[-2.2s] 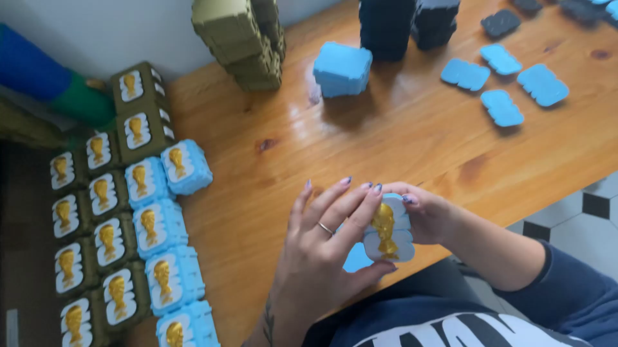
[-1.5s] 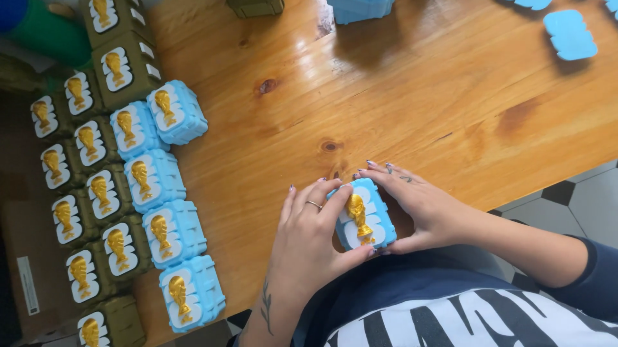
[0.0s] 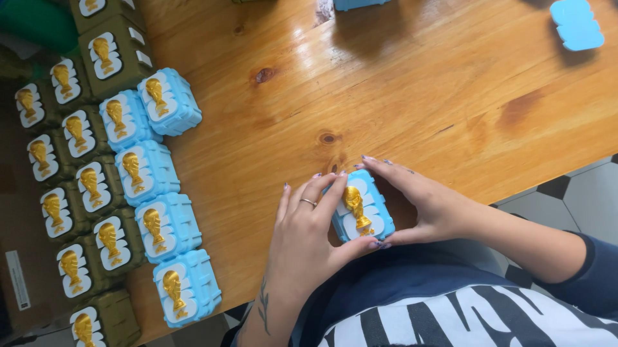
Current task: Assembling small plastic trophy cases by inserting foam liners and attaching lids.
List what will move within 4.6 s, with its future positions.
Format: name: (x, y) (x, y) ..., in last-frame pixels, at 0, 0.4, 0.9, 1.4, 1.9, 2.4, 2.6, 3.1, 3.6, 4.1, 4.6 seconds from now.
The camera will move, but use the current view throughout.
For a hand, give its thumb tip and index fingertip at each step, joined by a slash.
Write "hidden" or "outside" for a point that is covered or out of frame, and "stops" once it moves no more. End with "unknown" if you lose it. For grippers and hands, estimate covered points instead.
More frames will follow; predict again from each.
light blue plastic case: (363, 208) (364, 206) (364, 211) (361, 212) (360, 213) (360, 211) (359, 210) (358, 211) (345, 213) (207, 168) (197, 153)
gold trophy emblem plate: (358, 210) (358, 205) (363, 213) (363, 217) (363, 216) (363, 216) (362, 214) (359, 213) (345, 214) (201, 164) (187, 151)
left hand: (374, 247)/(344, 179) (374, 233)/(350, 181) (355, 231)/(317, 166) (355, 234)/(332, 172) (356, 229)/(340, 175) (357, 228)/(339, 175) (356, 227)/(339, 174) (336, 210)/(333, 171) (326, 210)/(311, 171) (156, 296)/(105, 282) (217, 248)/(181, 226)
right hand: (387, 249)/(366, 163) (387, 243)/(366, 163) (395, 242)/(372, 165) (397, 247)/(370, 169) (394, 247)/(367, 169) (393, 248)/(365, 168) (391, 248)/(364, 167) (377, 210)/(359, 168) (376, 244)/(340, 173) (232, 192)/(208, 125) (248, 180)/(223, 99)

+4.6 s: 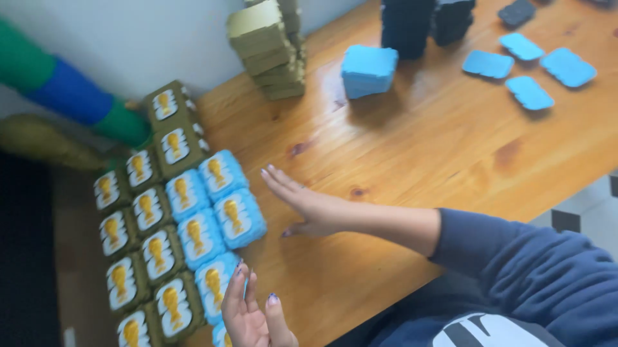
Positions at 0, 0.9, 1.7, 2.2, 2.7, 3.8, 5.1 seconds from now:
light blue plastic case: (369, 63) (376, 113) (379, 245) (366, 247) (379, 246) (380, 284) (381, 276)
light blue plastic case: (368, 86) (367, 84) (411, 197) (411, 216) stops
gold trophy emblem plate: (488, 65) (488, 65) (488, 65) (461, 65) (464, 132) (378, 285) (379, 279)
left hand: (269, 298)/(238, 280) (386, 137)/(349, 90) (381, 285)/(355, 221) (381, 276)/(339, 226) (377, 272)/(331, 226) (394, 315)/(361, 256) (398, 304)/(372, 260)
right hand: (286, 237)/(266, 173) (388, 111)/(386, 60) (419, 218)/(423, 160) (452, 81)/(479, 30) (455, 159)/(466, 114) (408, 309)/(372, 245) (407, 310)/(374, 243)

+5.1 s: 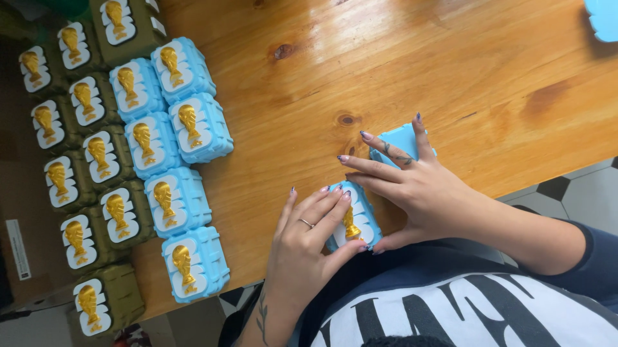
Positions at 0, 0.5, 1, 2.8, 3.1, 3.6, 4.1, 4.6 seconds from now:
light blue plastic case: (351, 218) (350, 220) (340, 223) (223, 180) (224, 174) (223, 189) stops
light blue plastic case: (402, 147) (402, 147) (402, 147) (402, 147) (402, 147) (402, 147) (397, 173) (391, 202)
gold trophy emblem plate: (349, 221) (350, 226) (340, 240) (216, 178) (214, 175) (214, 187) stops
gold trophy emblem plate: (604, 18) (604, 18) (604, 18) (604, 18) (604, 18) (441, 171) (334, 179) (376, 202)
left hand: (365, 246)/(348, 197) (364, 250)/(347, 199) (341, 252)/(306, 191) (281, 221)/(258, 197) (307, 207)/(279, 178) (430, 193)/(467, 151) (360, 215)/(315, 164) (383, 228)/(355, 185)
right hand: (373, 253)/(355, 178) (377, 253)/(352, 179) (386, 288)/(355, 180) (465, 162)/(455, 120) (564, 45)/outside (518, 159)/(425, 146) (436, 203)/(405, 126) (411, 229)/(390, 159)

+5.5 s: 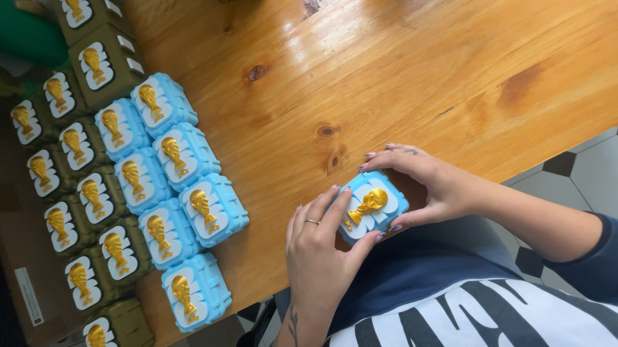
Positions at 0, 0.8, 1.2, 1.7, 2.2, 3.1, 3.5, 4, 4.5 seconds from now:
light blue plastic case: (372, 206) (372, 207) (371, 206) (372, 221) (345, 195) (336, 198) (341, 193) (319, 252) (249, 281)
gold trophy emblem plate: (366, 208) (367, 209) (368, 205) (371, 221) (348, 200) (338, 203) (344, 196) (315, 253) (244, 282)
left hand: (377, 237)/(347, 193) (377, 231)/(351, 194) (376, 225)/(359, 193) (351, 225)/(338, 180) (334, 214)/(305, 173) (319, 208)/(299, 179) (323, 203)/(304, 172) (283, 266)/(277, 231) outside/(157, 345)
right hand: (394, 230)/(366, 170) (394, 229)/(367, 171) (395, 229)/(364, 170) (402, 232)/(363, 173) (365, 181)/(329, 151) (369, 227)/(330, 163) (354, 184)/(337, 157) (345, 296)/(291, 229) (273, 318)/(228, 280)

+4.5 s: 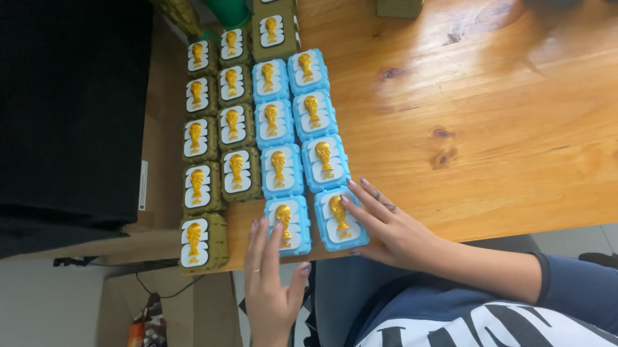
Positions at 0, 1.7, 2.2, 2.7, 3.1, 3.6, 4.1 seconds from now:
light blue plastic case: (341, 219) (346, 207) stops
black plastic case: hidden outside outside outside outside outside (603, 161)
black plastic case: hidden outside outside outside (593, 49) (605, 157) (612, 150)
left hand: (306, 259)/(276, 225) (423, 217)/(405, 225) unknown
right hand: (356, 254)/(344, 199) (452, 84)/(457, 57) outside outside (598, 53)/outside outside outside

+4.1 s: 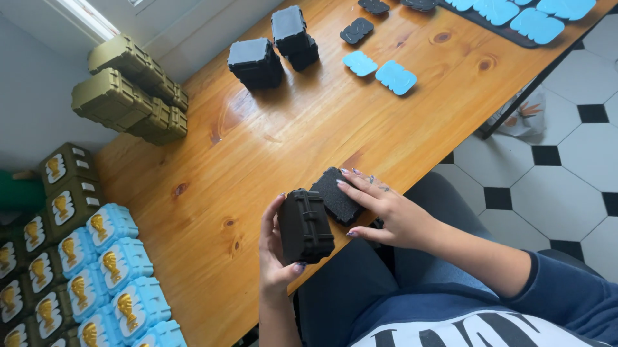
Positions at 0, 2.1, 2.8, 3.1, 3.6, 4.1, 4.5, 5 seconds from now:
black plastic case: (306, 227) (293, 205) (295, 220) (292, 226) (289, 227) (292, 230) (291, 228) (294, 235)
black plastic case: (339, 195) (351, 174) stops
gold trophy emblem plate: hidden (347, 83) (283, 234) (286, 225) (282, 223) (287, 226) (286, 225) (293, 234)
left hand: (301, 262)/(283, 196) (305, 233)/(277, 195) (294, 260)/(266, 215) (297, 253)/(270, 206) (298, 251)/(266, 201) (303, 245)/(275, 215) (302, 244)/(275, 213) (275, 251)/(235, 223)
right hand: (352, 234)/(339, 182) (350, 101)/(346, 63) (319, 250)/(287, 184) (311, 252)/(284, 189) (316, 250)/(286, 196) (318, 250)/(286, 198) (317, 249)/(287, 199) (322, 250)/(287, 200)

